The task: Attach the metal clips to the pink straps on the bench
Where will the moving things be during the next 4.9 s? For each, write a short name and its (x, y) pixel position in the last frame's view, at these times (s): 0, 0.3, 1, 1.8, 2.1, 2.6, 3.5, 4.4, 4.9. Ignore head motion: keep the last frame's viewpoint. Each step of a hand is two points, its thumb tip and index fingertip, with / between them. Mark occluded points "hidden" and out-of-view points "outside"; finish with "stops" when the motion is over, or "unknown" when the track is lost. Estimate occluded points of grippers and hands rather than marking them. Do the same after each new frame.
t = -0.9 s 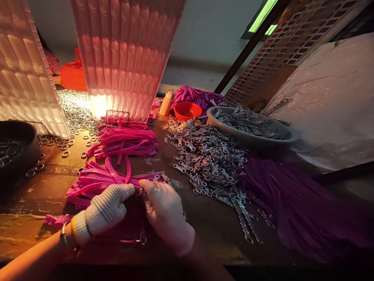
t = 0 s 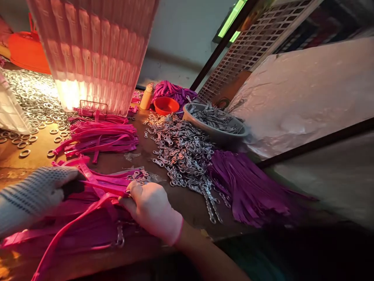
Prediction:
pink strap: (88, 212) (83, 221) (83, 221) (83, 221) (83, 221) (83, 221) hidden hidden hidden
pink strap: hidden hidden hidden hidden hidden (105, 147) (98, 217) (95, 233) (105, 228)
metal clip: hidden (154, 159) (143, 172) (117, 207) (133, 179) (147, 165) (112, 193) (118, 205) (121, 205)
right hand: (117, 201)/(132, 197) (156, 163)/(156, 161) (144, 172)/(141, 164) (117, 206)/(118, 214) (131, 182)/(128, 182) (148, 168)/(146, 162) (118, 198)/(112, 194) (113, 210)/(111, 189) (117, 209)/(125, 206)

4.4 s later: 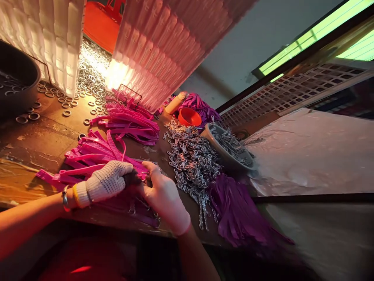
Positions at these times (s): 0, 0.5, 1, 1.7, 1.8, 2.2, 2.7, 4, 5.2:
pink strap: (120, 194) (123, 194) (109, 185) (109, 185) (109, 185) (109, 185) (109, 185) hidden hidden
pink strap: hidden hidden hidden hidden hidden hidden (134, 129) (109, 188) (116, 183)
metal clip: hidden hidden (174, 161) (157, 160) (147, 159) (141, 167) (165, 168) (137, 170) (155, 180)
right hand: (139, 181)/(141, 165) (139, 183)/(146, 183) (176, 163)/(174, 162) (163, 160)/(160, 155) (155, 166)/(153, 156) (145, 169)/(144, 174) (172, 169)/(164, 170) (149, 174)/(141, 168) (170, 170)/(169, 169)

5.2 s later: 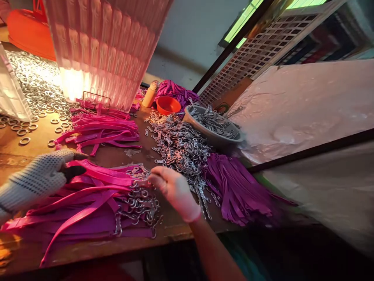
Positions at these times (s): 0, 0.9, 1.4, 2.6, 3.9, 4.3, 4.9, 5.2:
pink strap: hidden hidden hidden (107, 141) (93, 217) (70, 222) (31, 188) (69, 207)
metal clip: hidden (105, 186) (100, 193) (162, 183) (95, 216) (101, 217) (94, 223) (96, 211)
left hand: (84, 170)/(90, 158) (101, 185)/(103, 168) (101, 193)/(104, 176) (141, 149)/(138, 150) (94, 212)/(97, 215) unknown
right hand: (150, 175)/(150, 173) (116, 193)/(108, 179) (111, 191)/(104, 177) (163, 187)/(160, 179) (111, 214)/(98, 205) (112, 214)/(104, 205) (103, 220)/(97, 212) (108, 207)/(97, 201)

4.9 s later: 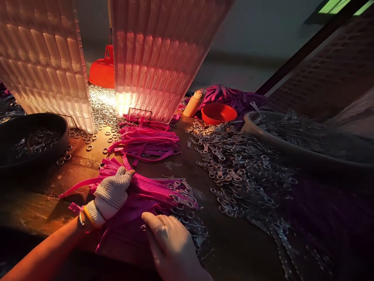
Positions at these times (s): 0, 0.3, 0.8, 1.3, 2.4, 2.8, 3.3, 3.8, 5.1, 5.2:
pink strap: (96, 182) (123, 204) (140, 203) (135, 202) (124, 219) (144, 208) (151, 222) (139, 211) hidden hidden
metal clip: (144, 226) (146, 215) (144, 203) (141, 203) (144, 199) (154, 205) (160, 212) (186, 202) hidden hidden
metal clip: hidden hidden hidden hidden hidden hidden hidden (223, 195) (159, 187) (155, 189)
left hand: (120, 188)/(133, 173) (130, 196)/(132, 202) (141, 210)/(141, 210) (142, 200)/(136, 213) (136, 216)/(152, 213) (141, 209)/(148, 212) (140, 216)/(152, 218) (150, 177)/(151, 165) (155, 192)/(155, 177) (149, 184)/(149, 172)
right hand: (149, 226)/(143, 217) (154, 215)/(145, 206) (152, 204)/(144, 200) (150, 203)/(141, 200) (152, 201)/(147, 194) (157, 209)/(153, 200) (163, 219)/(164, 219) (223, 203)/(225, 200) (161, 192)/(155, 181) (157, 195)/(151, 192)

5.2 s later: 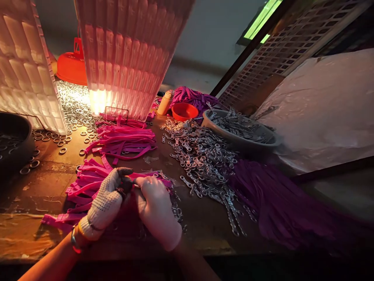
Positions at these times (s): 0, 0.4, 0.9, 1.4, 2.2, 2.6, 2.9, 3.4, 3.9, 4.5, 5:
pink strap: hidden hidden hidden (150, 140) (104, 228) (97, 230) (94, 231) (101, 227) (105, 211) stops
metal clip: (135, 184) (135, 176) (167, 168) (177, 171) (122, 181) (124, 181) (131, 181) (135, 191) (155, 188) hidden hidden
left hand: (129, 181)/(129, 169) (135, 175)/(134, 162) (159, 157)/(160, 156) (151, 149)/(151, 147) (118, 185)/(115, 193) (117, 192)/(128, 194) (122, 190)/(130, 190) (130, 198)/(127, 201) (105, 178)/(109, 162) (96, 237)/(117, 225) (88, 241)/(109, 222)
right hand: (138, 190)/(132, 188) (139, 179)/(134, 180) (166, 171)/(167, 182) (178, 181)/(175, 168) (134, 184)/(124, 177) (137, 185)/(127, 179) (138, 182)/(129, 173) (137, 195)/(138, 192) (152, 177)/(158, 183) (140, 161)/(139, 158) (139, 151)/(132, 146)

